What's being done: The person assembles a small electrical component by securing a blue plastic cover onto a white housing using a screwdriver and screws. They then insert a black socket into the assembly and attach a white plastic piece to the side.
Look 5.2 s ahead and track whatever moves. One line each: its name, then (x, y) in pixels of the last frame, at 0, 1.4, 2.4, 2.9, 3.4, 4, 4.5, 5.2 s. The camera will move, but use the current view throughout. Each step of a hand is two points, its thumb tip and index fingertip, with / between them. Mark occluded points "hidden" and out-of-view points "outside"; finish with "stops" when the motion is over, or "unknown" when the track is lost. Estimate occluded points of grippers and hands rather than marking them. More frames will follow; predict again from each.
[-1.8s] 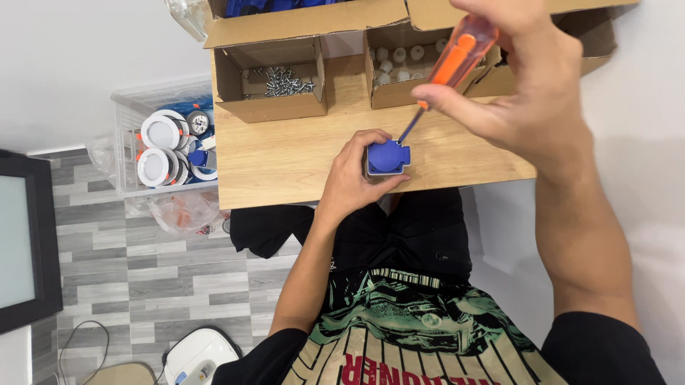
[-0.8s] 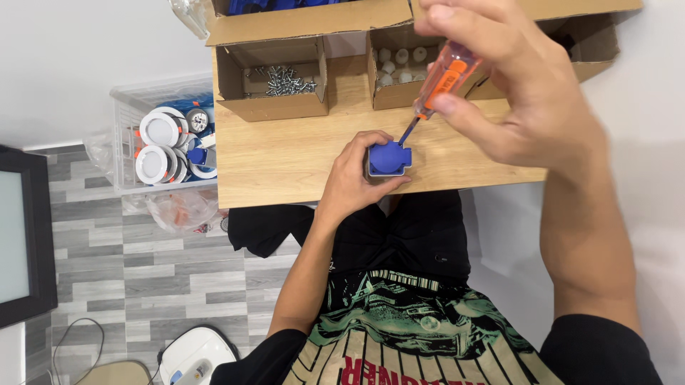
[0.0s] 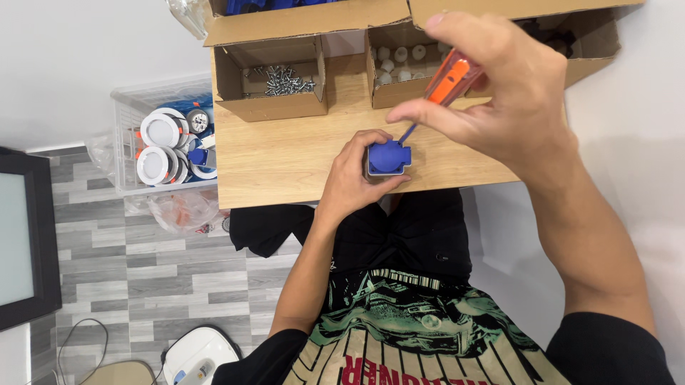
orange-handled screwdriver: (444, 88) (419, 82) (437, 97) (437, 95) (430, 97) (421, 99) (425, 90) (358, 66)
right hand: (388, 105)/(433, 30) (419, 94)/(401, 12) (437, 103)/(419, 44) (392, 101)/(426, 44) (425, 111)/(418, 54) (389, 112)/(432, 61) (416, 111)/(437, 34) (364, 68)/(372, 36)

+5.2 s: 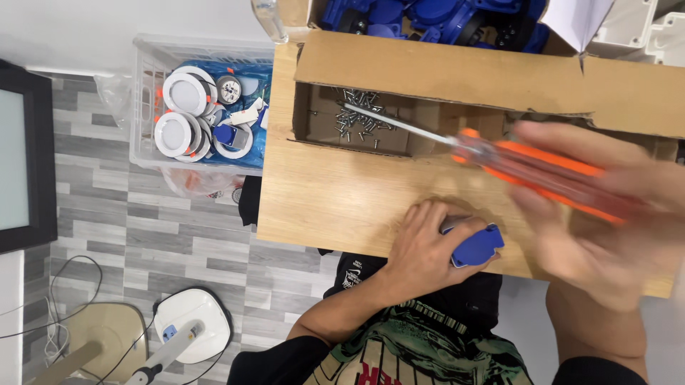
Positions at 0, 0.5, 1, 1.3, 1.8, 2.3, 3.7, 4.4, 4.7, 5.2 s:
orange-handled screwdriver: (503, 160) (380, 125) (403, 138) (516, 216) (560, 308) (553, 309) (604, 328) outside outside outside
small silver screw: hidden hidden hidden (356, 159) (399, 244) (417, 272) (434, 295) (562, 355) (587, 374) (576, 361)
left hand: (496, 257)/(483, 222) (498, 258)/(472, 223) (504, 277)/(476, 226) (443, 263)/(417, 212) (410, 268)/(402, 244) (420, 282)/(427, 280) (442, 299)/(455, 295) (495, 312)/(495, 290) (504, 291)/(504, 243) (470, 279)/(506, 241)
right hand: (514, 170)/(539, 129) (391, 145)/(405, 140) (400, 149)/(423, 139) (519, 232)/(598, 242) (601, 343)/(664, 351) (595, 342)/(646, 346) (666, 362)/outside outside outside (630, 310)/outside

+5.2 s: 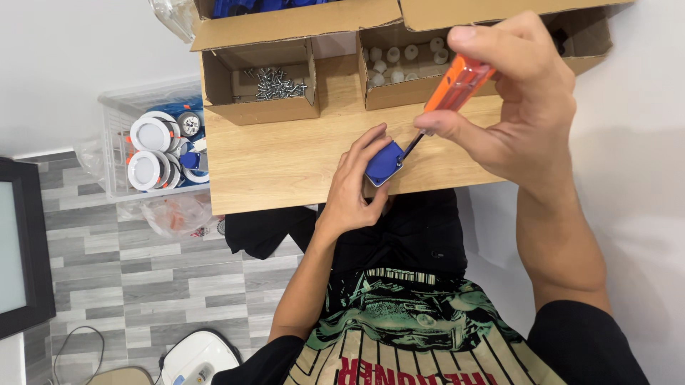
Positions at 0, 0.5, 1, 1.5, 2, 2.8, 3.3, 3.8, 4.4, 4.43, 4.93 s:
orange-handled screwdriver: (446, 96) (454, 108) (451, 111) (452, 125) (450, 114) (441, 109) (438, 122) (432, 126) (439, 128) (441, 128) (436, 123)
left hand: (382, 187)/(390, 139) (386, 187)/(386, 136) (387, 184)/(387, 136) (387, 183)/(387, 137) (389, 184)/(388, 138) (392, 183)/(388, 139) stops
right hand: (421, 113)/(462, 40) (415, 132)/(464, 49) (423, 139)/(456, 56) (450, 142)/(449, 72) (395, 119)/(461, 58) (424, 115)/(425, 60) (388, 139)/(425, 76) (422, 140)/(427, 90) (375, 164)/(422, 88) (376, 160)/(424, 88) (426, 135)/(428, 79)

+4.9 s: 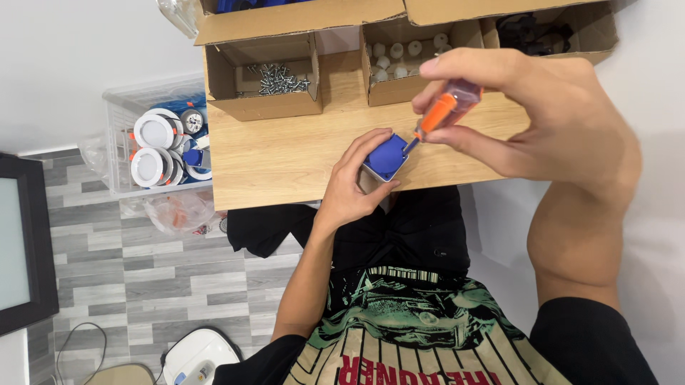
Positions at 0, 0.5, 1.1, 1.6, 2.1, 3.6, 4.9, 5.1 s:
orange-handled screwdriver: (439, 114) (431, 110) (436, 102) (451, 104) (441, 110) (358, 56) (460, 178) (470, 204)
white housing with blue cover: (385, 159) (385, 160) (385, 156) (391, 158) (396, 161) (396, 148) (389, 151) (389, 151)
small silver screw: (405, 154) (406, 154) (398, 139) (397, 140) (399, 140) hidden (405, 140) (405, 140)
small silver screw: hidden hidden hidden hidden hidden (275, 56) (339, 183) (354, 210)
left hand: (399, 179)/(391, 135) (399, 179)/(391, 135) (412, 181)/(380, 135) (412, 168)/(370, 137) (407, 168)/(375, 134) (415, 167)/(381, 125) (306, 199)/(305, 166) (349, 213)/(352, 189)
right hand: (428, 127)/(431, 69) (423, 126)/(417, 62) (402, 134)/(440, 58) (424, 119)/(493, 46) (495, 153)/(476, 79) (371, 68)/(397, 43) (498, 181)/(536, 168) (499, 208)/(532, 191)

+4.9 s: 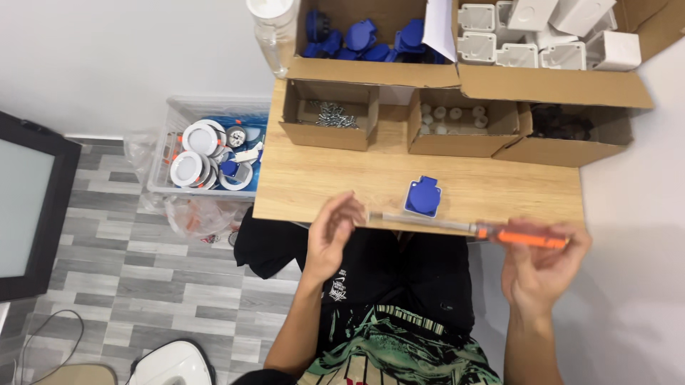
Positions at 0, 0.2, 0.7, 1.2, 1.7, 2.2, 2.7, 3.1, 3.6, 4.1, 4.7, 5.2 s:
orange-handled screwdriver: (484, 231) (488, 257) (495, 269) (487, 274) (490, 274) (577, 247) (549, 192) (525, 185) (533, 180) (515, 182) (511, 183) (511, 192)
small silver screw: (374, 216) (383, 242) (392, 250) (387, 256) (387, 256) (437, 243) (460, 209) (463, 211) (470, 208) stops
left hand: (350, 222)/(353, 194) (382, 242)/(388, 222) (397, 253)/(396, 244) (394, 262)/(385, 252) (390, 265)/(383, 252) (420, 220)/(427, 193) (424, 225)/(428, 181) (432, 227)/(432, 186) stops
right hand: (518, 240)/(554, 234) (515, 266)/(547, 256) (524, 278)/(555, 270) (517, 285)/(543, 274) (517, 283)/(542, 271) (635, 252)/(635, 222) (557, 198)/(621, 159) (493, 194)/(590, 143) (531, 191)/(553, 133) (479, 182)/(535, 145) (476, 198)/(525, 146) (505, 204)/(529, 162)

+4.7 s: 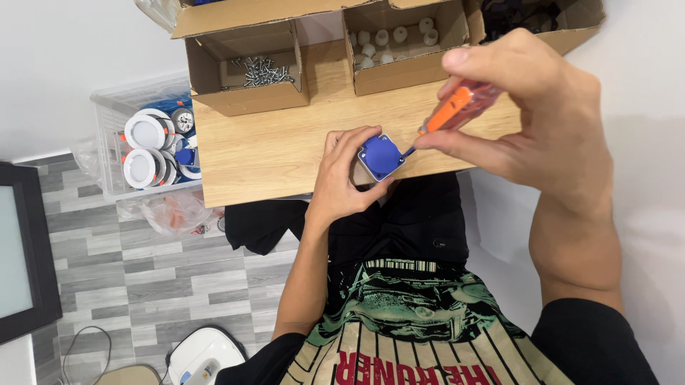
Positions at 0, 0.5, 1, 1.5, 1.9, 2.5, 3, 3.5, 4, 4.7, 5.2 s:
orange-handled screwdriver: (447, 114) (445, 127) (446, 125) (446, 125) (450, 124) (445, 135) (443, 134) (447, 139) (442, 130) (436, 133) (433, 124)
right hand: (414, 141)/(452, 62) (445, 142)/(456, 83) (453, 142)/(447, 73) (440, 141)/(448, 63) (410, 146)/(451, 65) (429, 154)/(444, 93) (442, 149)/(440, 93) (459, 148)/(442, 97) (439, 160)/(439, 86) (450, 144)/(430, 92) (437, 142)/(425, 80)

